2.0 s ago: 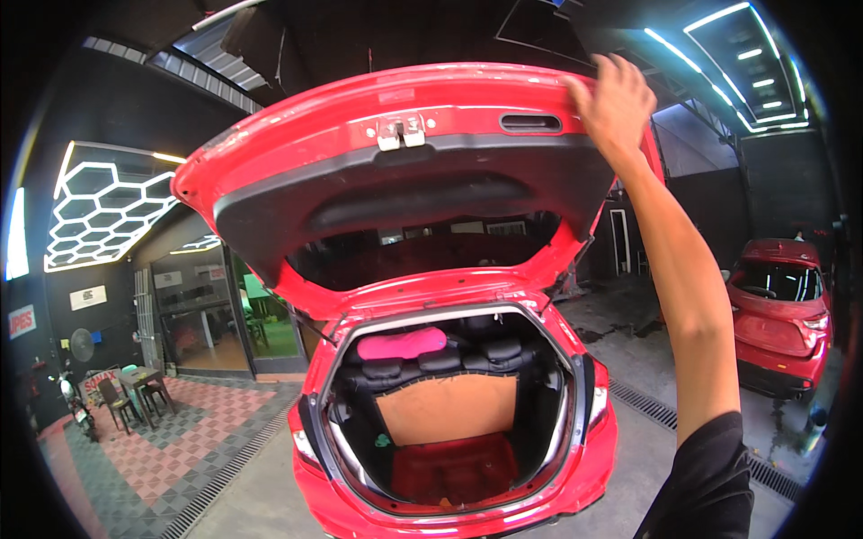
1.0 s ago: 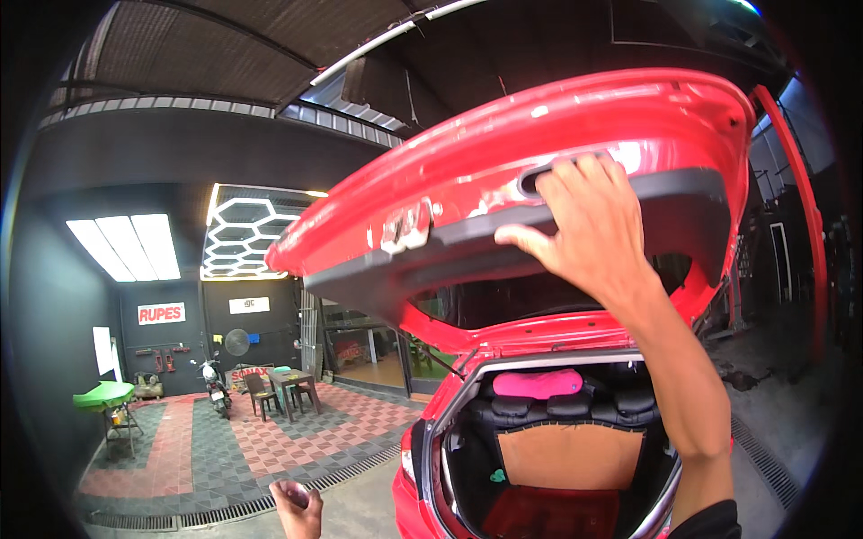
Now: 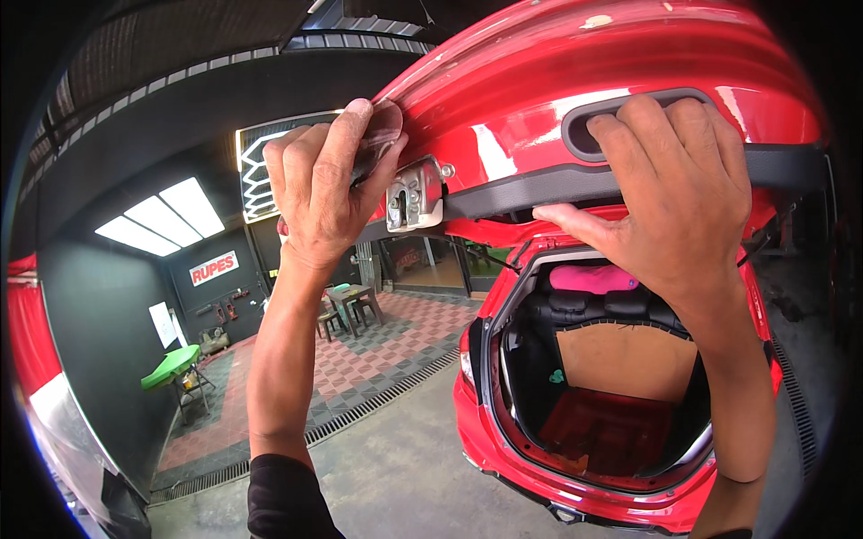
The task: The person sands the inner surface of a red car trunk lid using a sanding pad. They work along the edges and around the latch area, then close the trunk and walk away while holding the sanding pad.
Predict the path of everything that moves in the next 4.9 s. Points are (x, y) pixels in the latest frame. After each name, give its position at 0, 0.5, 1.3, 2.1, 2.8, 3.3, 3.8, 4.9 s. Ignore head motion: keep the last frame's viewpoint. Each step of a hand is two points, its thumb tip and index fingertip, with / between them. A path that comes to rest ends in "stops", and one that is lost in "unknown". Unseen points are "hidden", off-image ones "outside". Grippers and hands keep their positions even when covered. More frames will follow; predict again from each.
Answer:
red car trunk lid: (546, 168) (552, 162) (559, 161) (565, 161) (568, 156) (551, 166) (565, 158) (522, 120)
round reddish sanding pad: (378, 135) (402, 117) (409, 112) (418, 115) (406, 113) (322, 315) (443, 391) hidden
left hand: (392, 142)/(372, 99) (389, 129)/(404, 109) (418, 111)/(433, 87) (426, 118)/(431, 88) (410, 130)/(405, 106) (330, 296)/(317, 286) (460, 396)/(444, 380) (652, 534)/(681, 516)
right hand: (572, 204)/(607, 128) (571, 204)/(606, 130) (570, 201)/(608, 128) (569, 206)/(613, 135) (568, 198)/(612, 126) (596, 129)/(609, 76) (442, 71)/outside unknown

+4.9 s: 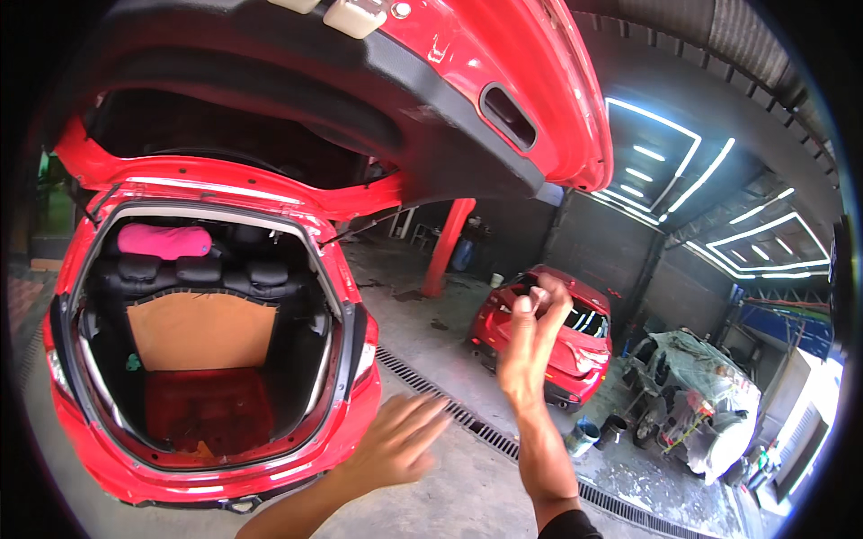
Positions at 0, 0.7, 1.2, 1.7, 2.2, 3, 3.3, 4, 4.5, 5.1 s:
red car trunk lid: (317, 101) (317, 101) (317, 101) (317, 101) (317, 101) (317, 101) (317, 101) (342, 39) (350, 41) (341, 57)
round reddish sanding pad: (539, 299) (576, 54) (550, 25) outside outside (231, 375) (162, 381) outside outside outside
left hand: (422, 444)/(445, 414) outside outside outside outside (250, 425)/(227, 374) (171, 394)/(175, 363) outside outside outside
right hand: (524, 298)/(537, 281) (550, 53)/(576, 20) (547, 16)/outside outside outside (217, 364)/(230, 365) (264, 242)/(292, 223) (462, 9)/(487, 22) (476, 21)/(497, 31) (467, 15)/(480, 26)

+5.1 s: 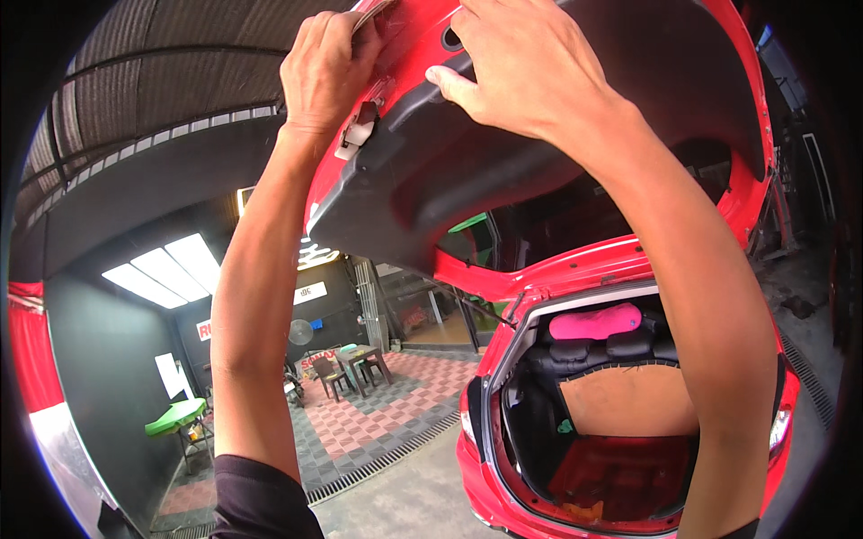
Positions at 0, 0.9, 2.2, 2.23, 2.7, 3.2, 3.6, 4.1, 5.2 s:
red car trunk lid: (519, 155) (587, 111) (564, 125) (567, 136) (533, 208) (579, 182) (578, 179) (574, 186) (580, 181)
round reddish sanding pad: (369, 16) (336, 55) (300, 452) (299, 460) (233, 412) (317, 183) (356, 161) (329, 170) (334, 162)
left hand: (362, 38)/(352, 35) (351, 54)/(343, 47) (306, 452)/(303, 447) (304, 459)/(300, 453) (244, 409)/(232, 397) (313, 197)/(304, 166) (343, 188)/(332, 161) (328, 187)/(318, 162) (329, 185)/(327, 155)
right hand: (443, 69)/(478, 36) (447, 74)/(459, 54) (470, 206)/(483, 121) (471, 219)/(486, 130) (476, 245)/(512, 175) (467, 255)/(490, 177) (474, 259)/(500, 175) (464, 257)/(493, 180) (461, 255)/(487, 176)

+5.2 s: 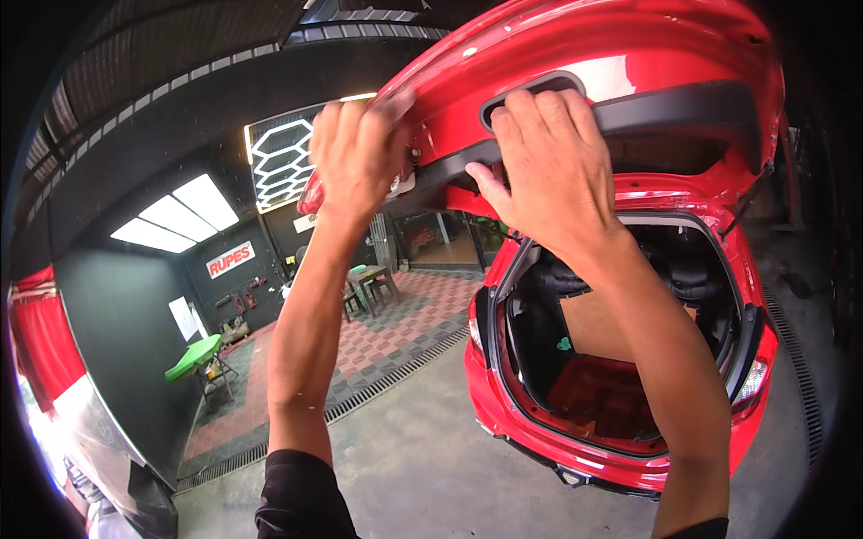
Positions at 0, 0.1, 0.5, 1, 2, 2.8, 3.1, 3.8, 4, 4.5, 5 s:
red car trunk lid: (573, 121) (575, 119) (572, 120) (579, 124) (543, 114) (534, 112) (539, 104) (530, 110) (528, 111) (535, 109) (546, 101)
round reddish sanding pad: (398, 105) (413, 92) (372, 124) (376, 115) (316, 121) (345, 129) (354, 122) (355, 121) (354, 129) (355, 129) (340, 133)
left hand: (390, 120)/(397, 101) (399, 115)/(407, 94) (388, 121)/(386, 110) (367, 131)/(360, 128) (346, 109)/(307, 88) (360, 109)/(356, 107) (363, 103)/(362, 104) (364, 105)/(362, 112) (361, 105)/(361, 112) (362, 105)/(362, 114) (346, 118)/(338, 124)
right hand: (484, 166)/(501, 121) (482, 168)/(500, 122) (478, 169)/(500, 122) (481, 162)/(500, 120) (486, 146)/(501, 120) (486, 132)/(497, 106) (465, 154)/(489, 125) (494, 133)/(502, 98) (498, 149)/(506, 111) (490, 141)/(496, 109) (486, 131)/(495, 108)

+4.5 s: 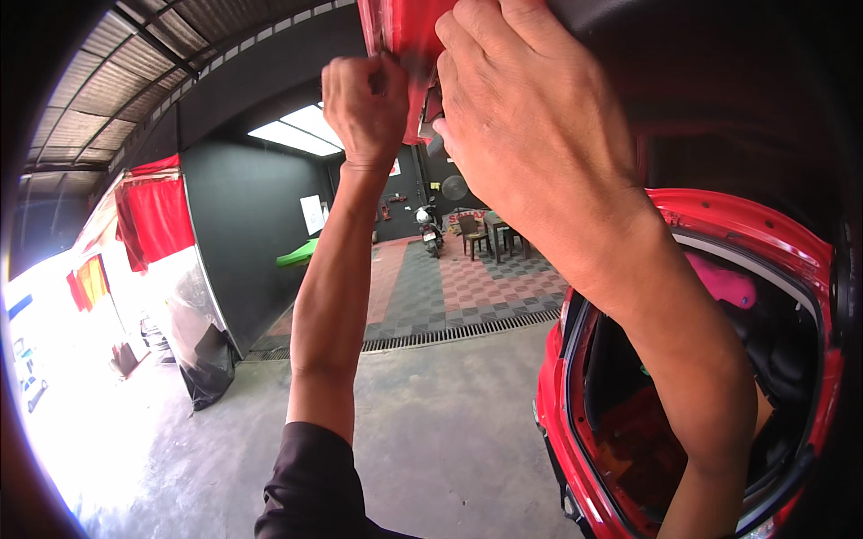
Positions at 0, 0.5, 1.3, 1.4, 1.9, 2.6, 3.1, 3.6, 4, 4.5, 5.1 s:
red car trunk lid: (641, 74) (655, 67) (668, 76) (662, 70) (610, 88) stops
round reddish sanding pad: (376, 78) (375, 80) (370, 87) (353, 135) (550, 328) outside outside outside outside outside outside
left hand: (387, 54)/(378, 64) (383, 66)/(371, 73) (387, 67)/(335, 61) (373, 118)/(343, 113) (522, 322)/(520, 318) (467, 511)/(477, 504) (429, 505)/(436, 498) (439, 507)/(445, 501) (441, 508)/(445, 503) stops
right hand: (475, 93)/(494, 50) (481, 80)/(498, 49) (458, 106)/(479, 50) (461, 110)/(476, 53) (520, 329)/(549, 309) (650, 495)/(681, 538) outside outside outside/(374, 0) outside outside/(381, 11)

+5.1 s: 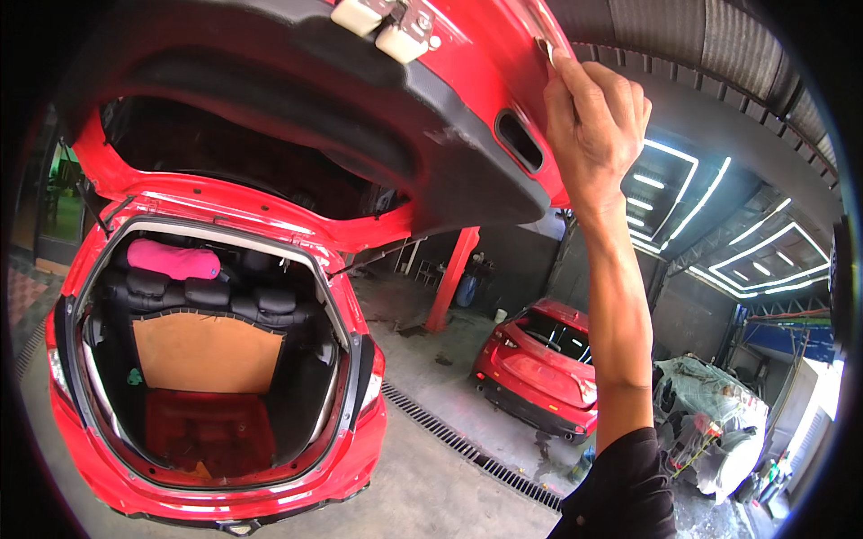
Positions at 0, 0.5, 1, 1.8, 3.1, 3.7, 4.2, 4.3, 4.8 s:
round reddish sanding pad: (546, 55) (536, 33) (533, 20) outside (539, 21) outside (538, 21) outside outside
left hand: outside outside outside outside outside outside outside (199, 527)/(183, 519) (203, 522)/(189, 516)
right hand: (549, 69)/(552, 49) (545, 48)/(542, 29) (538, 31)/(535, 12) outside (529, 21)/(531, 11) outside (530, 24)/(531, 15) outside outside

